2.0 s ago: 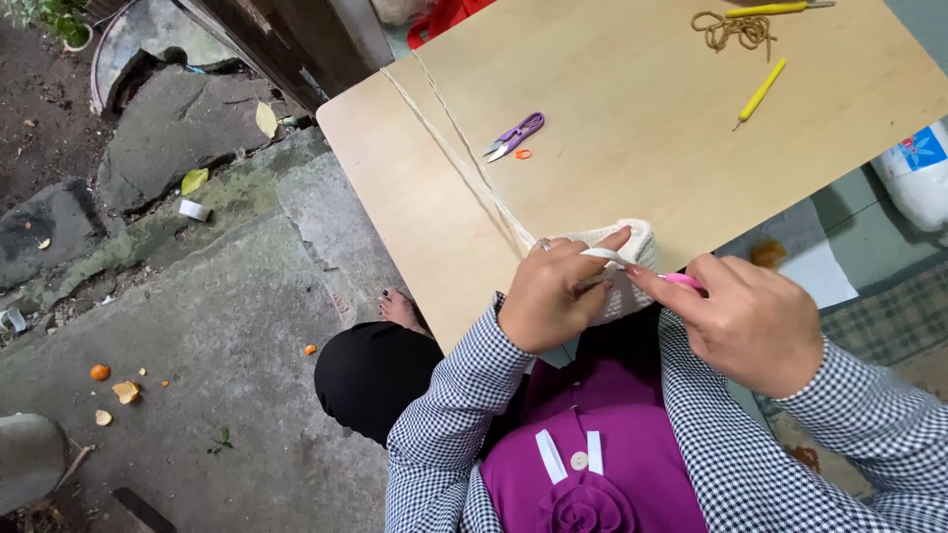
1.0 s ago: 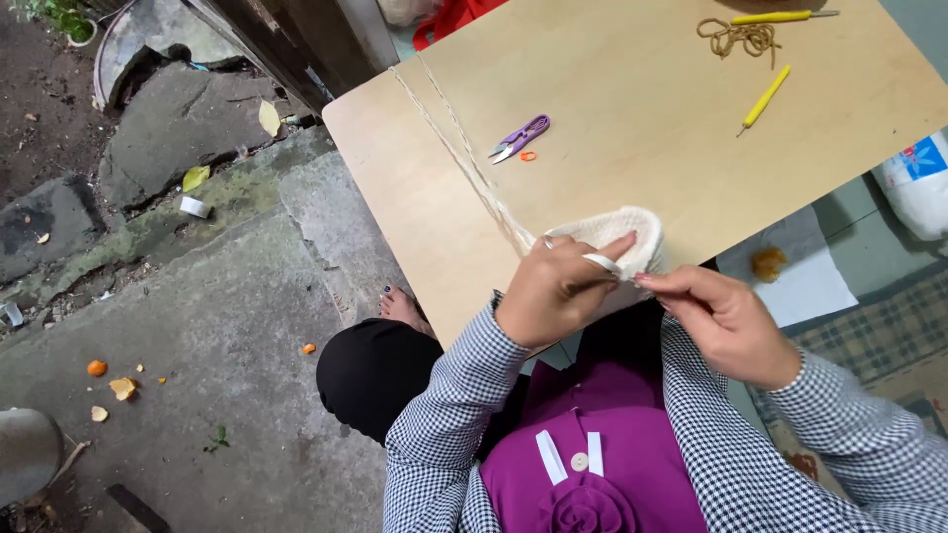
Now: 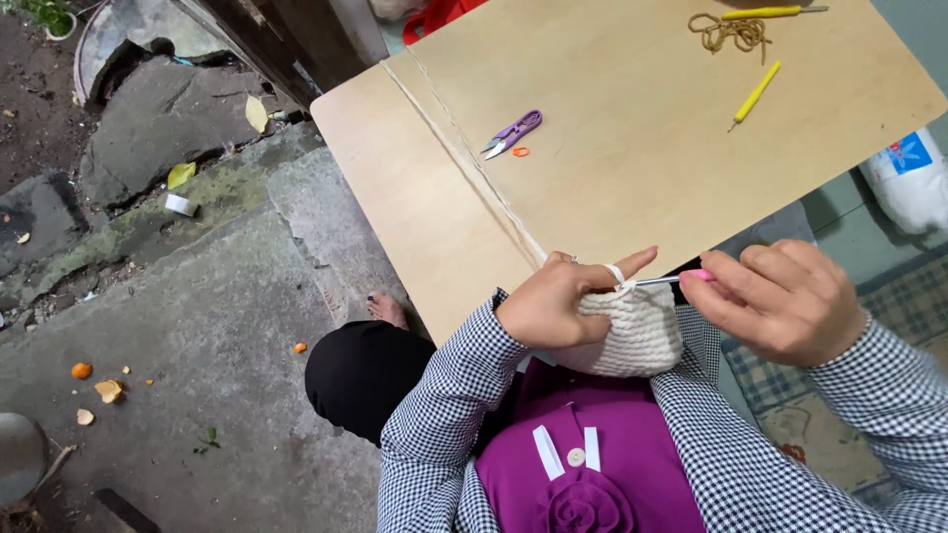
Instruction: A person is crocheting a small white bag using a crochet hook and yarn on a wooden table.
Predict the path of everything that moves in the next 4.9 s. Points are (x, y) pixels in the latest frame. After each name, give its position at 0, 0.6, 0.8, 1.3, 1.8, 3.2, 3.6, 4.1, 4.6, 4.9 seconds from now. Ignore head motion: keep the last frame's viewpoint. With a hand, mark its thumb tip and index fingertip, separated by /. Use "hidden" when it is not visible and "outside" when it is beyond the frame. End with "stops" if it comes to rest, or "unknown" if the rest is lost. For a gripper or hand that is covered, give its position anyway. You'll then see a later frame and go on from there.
white crocheted bag: (630, 329) (630, 338) (618, 315) (611, 273) (609, 272) (624, 306) (611, 235) (611, 312) (608, 307) (603, 304)
pink-handled crochet hook: (683, 277) (626, 290) (638, 277) (660, 274) (633, 266) (660, 272) (644, 271) (648, 268) (649, 260) (651, 253)
left hand: (594, 323)/(641, 293) (601, 322)/(597, 317) (601, 291)/(621, 247) (600, 282)/(620, 235) (618, 277)/(610, 265) (608, 295)/(584, 282) (624, 268)/(633, 221) (598, 293)/(567, 275) (593, 286)/(570, 270) (591, 284)/(570, 263)
right hand: (705, 276)/(689, 280) (651, 298)/(612, 281) (670, 287)/(626, 274) (685, 272)/(622, 263) (637, 270)/(645, 252) (675, 276)/(664, 267) (651, 277)/(654, 265) (654, 270)/(656, 264) (654, 265)/(656, 256) (667, 255)/(657, 249)

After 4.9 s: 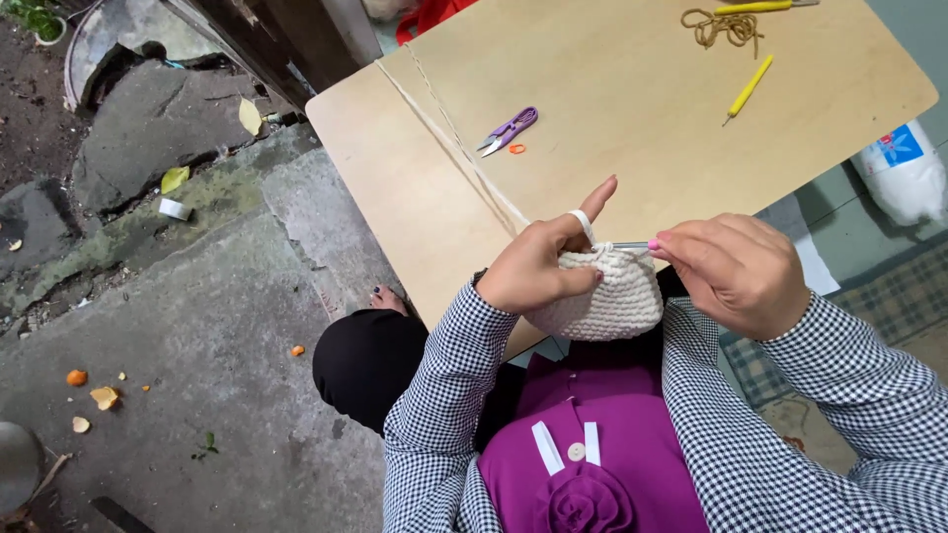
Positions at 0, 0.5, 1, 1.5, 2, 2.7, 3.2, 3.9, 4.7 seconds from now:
white crocheted bag: (604, 296) (609, 315) (607, 322) (606, 331) (613, 327) (598, 270) (582, 236) (572, 227) (593, 259)
pink-handled crochet hook: (652, 244) (663, 256) (660, 260) (670, 267) (677, 269) (627, 241) (654, 255) (623, 253) (670, 269)
left hand: (592, 276)/(571, 255) (585, 291)/(576, 272) (588, 296)/(575, 270) (585, 304)/(595, 285) (602, 301)/(590, 290) (590, 263)/(604, 231) (577, 261)/(605, 220) (608, 253)/(623, 217) (592, 264)/(595, 246)
right hand: (667, 246)/(658, 240) (684, 258)/(671, 248) (680, 270)/(670, 258) (700, 271)/(683, 261) (683, 274)/(676, 263) (658, 248)/(626, 235) (675, 249)/(612, 244) (631, 257)/(623, 243) (680, 271)/(664, 269)

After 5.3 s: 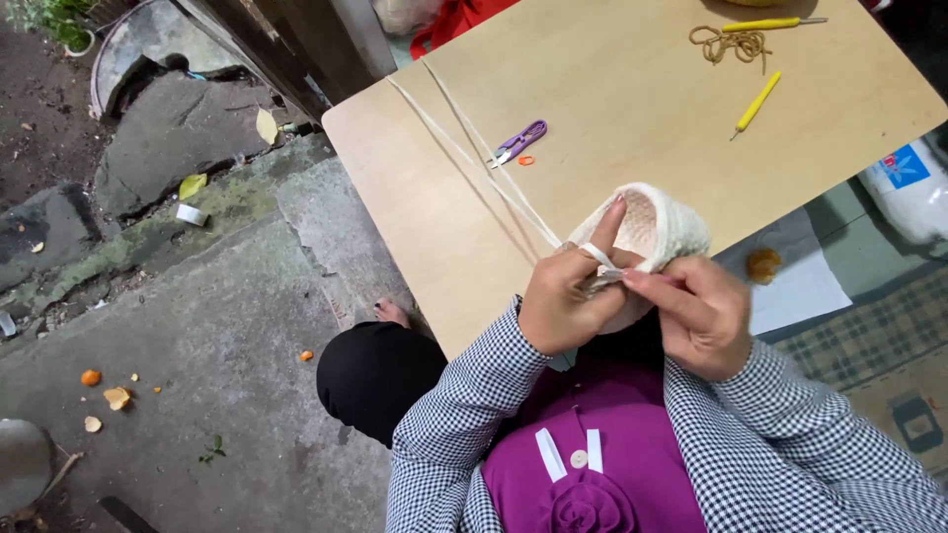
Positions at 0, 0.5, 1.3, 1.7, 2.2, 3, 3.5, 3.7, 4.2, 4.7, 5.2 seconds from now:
white crocheted bag: (643, 249) (620, 311) (612, 322) (610, 332) (622, 315) (620, 312) (606, 261) (606, 265) (591, 235) (605, 265) (605, 242)
pink-handled crochet hook: (649, 277) (661, 268) (661, 283) (669, 280) (664, 279) (627, 269) (653, 269) (663, 271) (663, 275) (636, 265) (666, 280)
left hand: (620, 282)/(623, 211) (601, 298)/(592, 285) (582, 310)/(584, 297) (579, 314)/(648, 250) (605, 310)/(632, 285) (623, 308)/(626, 299) (593, 281)/(616, 237) (596, 279)/(619, 242) (617, 270)/(628, 232) (614, 281)/(601, 271) (603, 280)/(612, 261)
right hand: (657, 288)/(633, 274) (694, 272)/(668, 263) (697, 285)/(667, 275) (682, 285)/(661, 281) (674, 288)/(653, 263) (659, 275)/(626, 263) (691, 276)/(623, 265) (687, 263)/(620, 263) (673, 285)/(624, 257) (637, 272)/(642, 259) (695, 285)/(671, 282)

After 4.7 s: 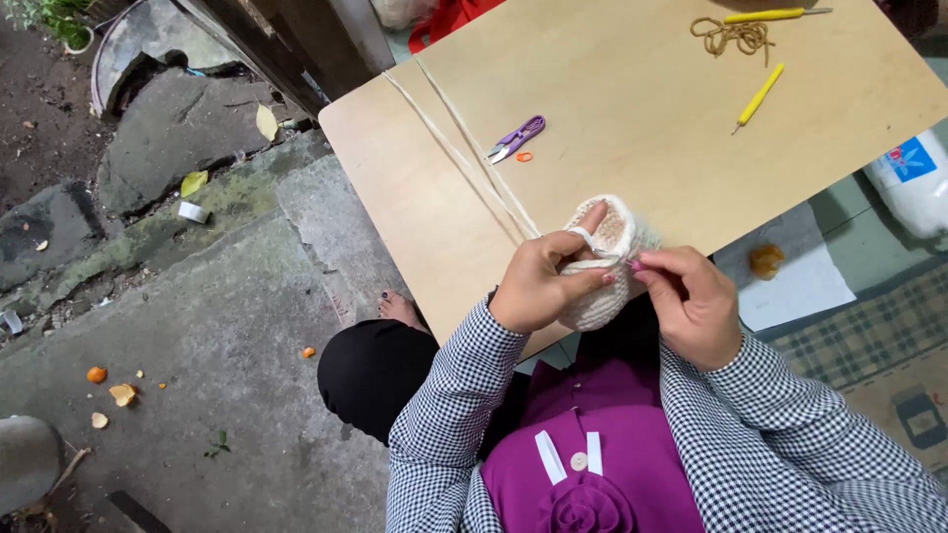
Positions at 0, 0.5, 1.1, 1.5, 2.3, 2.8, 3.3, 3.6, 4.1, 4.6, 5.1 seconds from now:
white crocheted bag: (604, 264) (604, 241) (624, 264) (622, 309) (603, 323) (612, 316) (576, 262) (581, 241) (602, 276) (604, 238) (612, 278)
pink-handled crochet hook: (635, 264) (665, 280) (642, 276) (661, 274) (680, 282) (620, 275) (662, 274) (661, 268) (635, 258) (660, 286) (647, 271)
left hand: (613, 280)/(600, 270) (602, 279)/(610, 261) (622, 276)/(626, 260) (612, 300)/(610, 282) (579, 310)/(588, 298) (603, 307)/(621, 283) (597, 287)/(617, 239) (604, 270)/(616, 228) (610, 277)/(595, 265) (624, 284)/(618, 285) (616, 283)/(621, 268)
right hand: (637, 271)/(641, 257) (695, 284)/(670, 281) (648, 282)/(637, 259) (662, 277)/(662, 268) (705, 286)/(677, 278) (648, 289)/(613, 271) (673, 266)/(620, 267) (677, 266)/(620, 253) (645, 265)/(633, 255) (664, 292)/(642, 264) (648, 277)/(650, 260)

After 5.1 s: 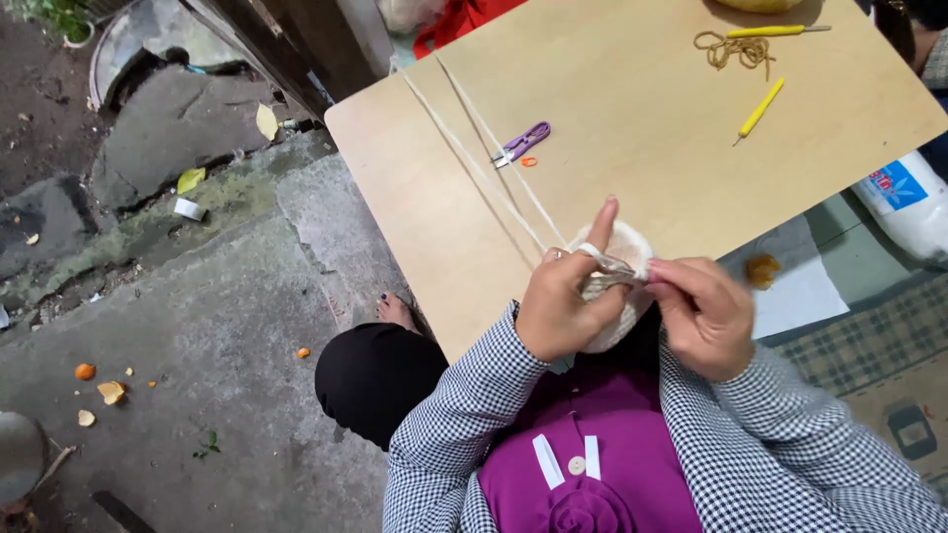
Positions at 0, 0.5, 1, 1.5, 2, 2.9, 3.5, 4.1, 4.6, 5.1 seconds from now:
white crocheted bag: (615, 281) (628, 256) (613, 302) (607, 315) (613, 319) (623, 309) (582, 250) (575, 238) (604, 272) (613, 227)
pink-handled crochet hook: (649, 275) (653, 275) (655, 269) (669, 279) (668, 284) (653, 286) (663, 271) (636, 266) (668, 269) (654, 273)
white yarn strands: (484, 163) (483, 154) (475, 156) (480, 159) (483, 160) (481, 159) (465, 153) (471, 161) (474, 156) (478, 151)
left hand: (619, 287)/(625, 271) (624, 270)/(634, 219) (601, 293)/(575, 274) (590, 305)/(583, 290) (596, 308)/(577, 290) (615, 306)/(630, 285) (590, 279)/(615, 238) (615, 270)/(632, 233) (609, 283)/(598, 270) (632, 275)/(653, 240)
right hand: (649, 281)/(652, 265) (659, 281)/(667, 278) (680, 274)/(665, 267) (701, 288)/(678, 274) (696, 291)/(678, 280) (657, 295)/(628, 267) (682, 265)/(622, 267) (665, 280)/(632, 266) (671, 282)/(652, 276) (666, 279)/(638, 249)

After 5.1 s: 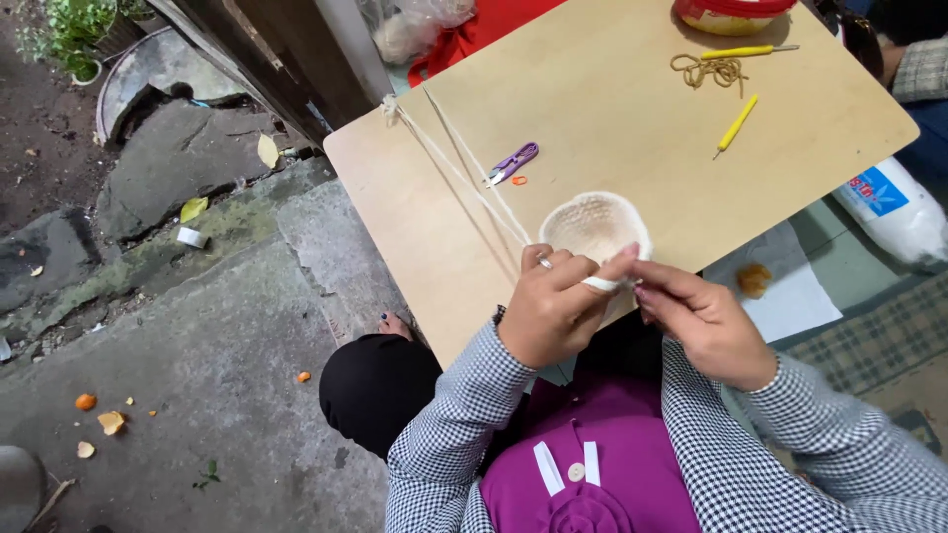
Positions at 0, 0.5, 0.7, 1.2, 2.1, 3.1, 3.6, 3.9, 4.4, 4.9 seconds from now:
white crocheted bag: (595, 243) (613, 310) (605, 318) (604, 325) (588, 294) (579, 278) (584, 256) (588, 275) (601, 307) (596, 301)
pink-handled crochet hook: (638, 286) (642, 284) (649, 283) (665, 294) (620, 295) (619, 275) (642, 296) (629, 289) (643, 281) (669, 296)
left hand: (617, 288)/(633, 254) (619, 306)/(617, 277) (605, 310)/(604, 297) (587, 321)/(598, 306) (589, 309)/(605, 270) (595, 292)/(580, 283) (610, 302)/(606, 298) (611, 290)/(610, 261) (596, 308)/(574, 300) (578, 324)/(570, 312)
right hand: (650, 291)/(621, 263) (653, 284)/(639, 274) (675, 287)/(652, 280) (681, 300)/(657, 291) (691, 298)/(622, 292) (632, 281)/(618, 278) (646, 297)/(621, 270) (625, 287)/(608, 262) (671, 284)/(647, 278) (691, 301)/(665, 290)

